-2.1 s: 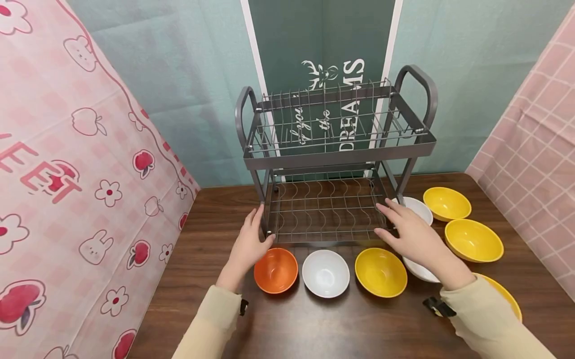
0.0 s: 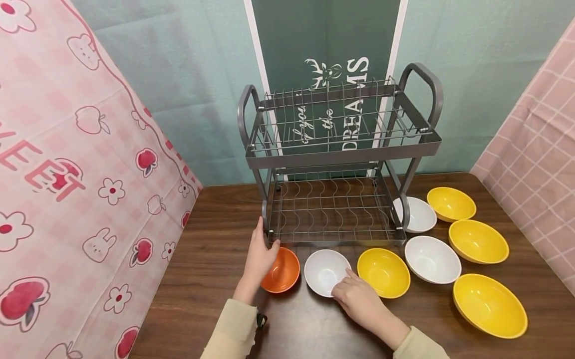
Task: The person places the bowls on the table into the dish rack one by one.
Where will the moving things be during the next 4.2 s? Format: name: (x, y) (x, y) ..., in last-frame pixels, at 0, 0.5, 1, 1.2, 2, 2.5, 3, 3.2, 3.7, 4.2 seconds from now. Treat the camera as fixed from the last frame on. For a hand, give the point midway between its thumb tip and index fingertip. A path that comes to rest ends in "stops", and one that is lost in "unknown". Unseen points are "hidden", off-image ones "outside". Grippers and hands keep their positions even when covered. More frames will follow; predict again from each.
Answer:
small white bowl: (327, 272) (330, 271) (329, 267) (328, 264) (324, 262) (318, 250) (320, 242) (320, 238) (320, 230) (314, 218)
left hand: (274, 230) (277, 236) (287, 245) (295, 249) (308, 256) (303, 251) (306, 247) (309, 245) (310, 239) (299, 226)
right hand: (342, 303) (344, 303) (343, 299) (340, 295) (337, 290) (335, 264) (338, 248) (335, 244) (330, 234) (324, 221)

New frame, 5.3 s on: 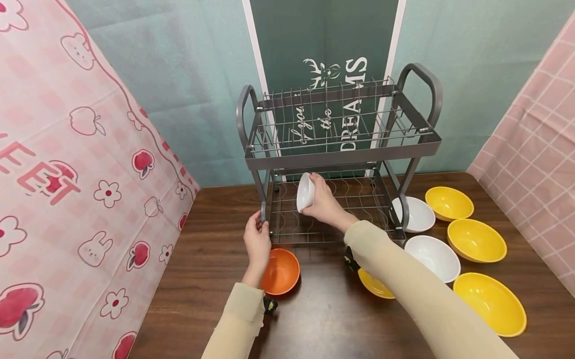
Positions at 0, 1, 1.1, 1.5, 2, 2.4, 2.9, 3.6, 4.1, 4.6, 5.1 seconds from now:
small white bowl: (305, 192) (308, 184) (306, 183) (302, 182) (301, 182) (301, 182) (299, 182) (300, 182) (304, 182) stops
right hand: (312, 193) (312, 183) (310, 183) (306, 181) (305, 180) (304, 180) (303, 180) (304, 181) (311, 180) (324, 186) (337, 207)

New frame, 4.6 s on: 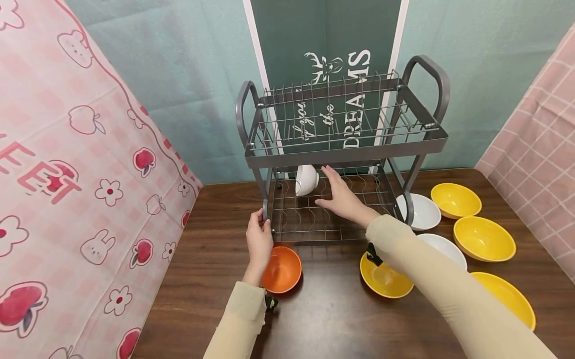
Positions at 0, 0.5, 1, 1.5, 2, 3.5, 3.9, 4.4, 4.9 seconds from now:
small yellow bowl: (385, 276) (385, 276) (385, 276) (385, 276) (385, 276) (379, 277) (372, 276) (361, 270) (355, 265)
left hand: (271, 216) (270, 216) (271, 216) (271, 216) (271, 216) (293, 231) (323, 249) (340, 258) (337, 256)
right hand: (326, 184) (339, 206) (356, 239) (370, 264) (379, 285) (374, 304) (368, 304) (358, 299) (354, 294)

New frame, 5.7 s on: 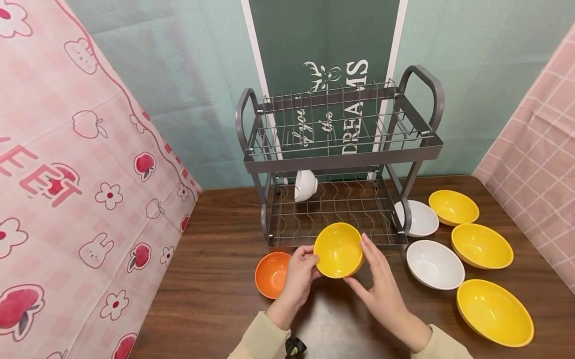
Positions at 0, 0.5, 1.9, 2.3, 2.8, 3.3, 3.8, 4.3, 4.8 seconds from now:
small yellow bowl: (340, 250) (339, 246) (328, 227) (329, 216) (332, 208) (330, 199) (327, 192) (325, 189) (321, 187)
left hand: (326, 255) (326, 253) (316, 235) (291, 224) (263, 221) (268, 221) stops
right hand: (360, 263) (356, 256) (339, 233) (341, 221) (340, 210) (337, 201) (333, 192) (331, 188) (327, 186)

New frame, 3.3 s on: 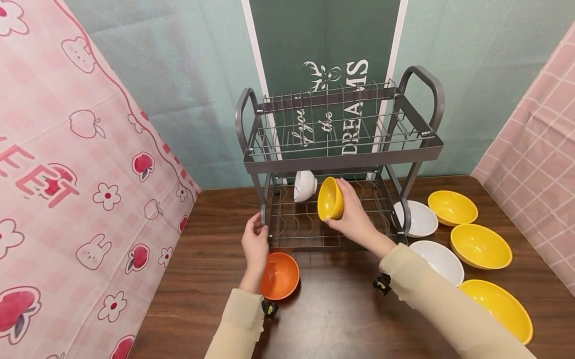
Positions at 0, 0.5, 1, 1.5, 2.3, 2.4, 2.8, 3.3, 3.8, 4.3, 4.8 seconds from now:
small yellow bowl: (331, 199) (327, 192) (325, 189) (321, 187) (318, 185) (318, 185) (317, 184) stops
right hand: (337, 201) (333, 192) (331, 188) (327, 187) (322, 184) (321, 183) stops

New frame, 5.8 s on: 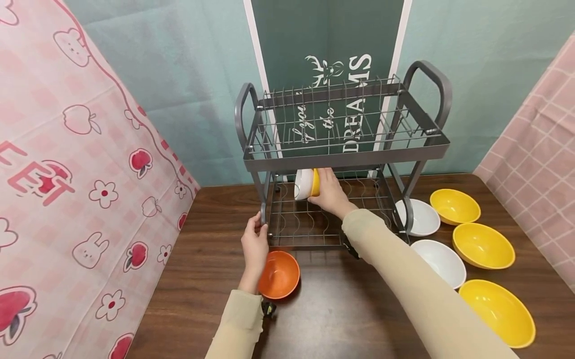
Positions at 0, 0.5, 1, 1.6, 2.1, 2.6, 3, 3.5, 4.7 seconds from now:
small orange bowl: (279, 274) (279, 274) (279, 274) (279, 274) (278, 275) (286, 280) (298, 283) (306, 276) (312, 249)
left hand: (268, 220) (269, 220) (270, 225) (270, 226) (270, 227) (270, 227) (270, 227) (270, 228) (297, 242)
right hand: (317, 184) (313, 190) (299, 223) (288, 283) (296, 297) (307, 303) (319, 306) (329, 301) (335, 269)

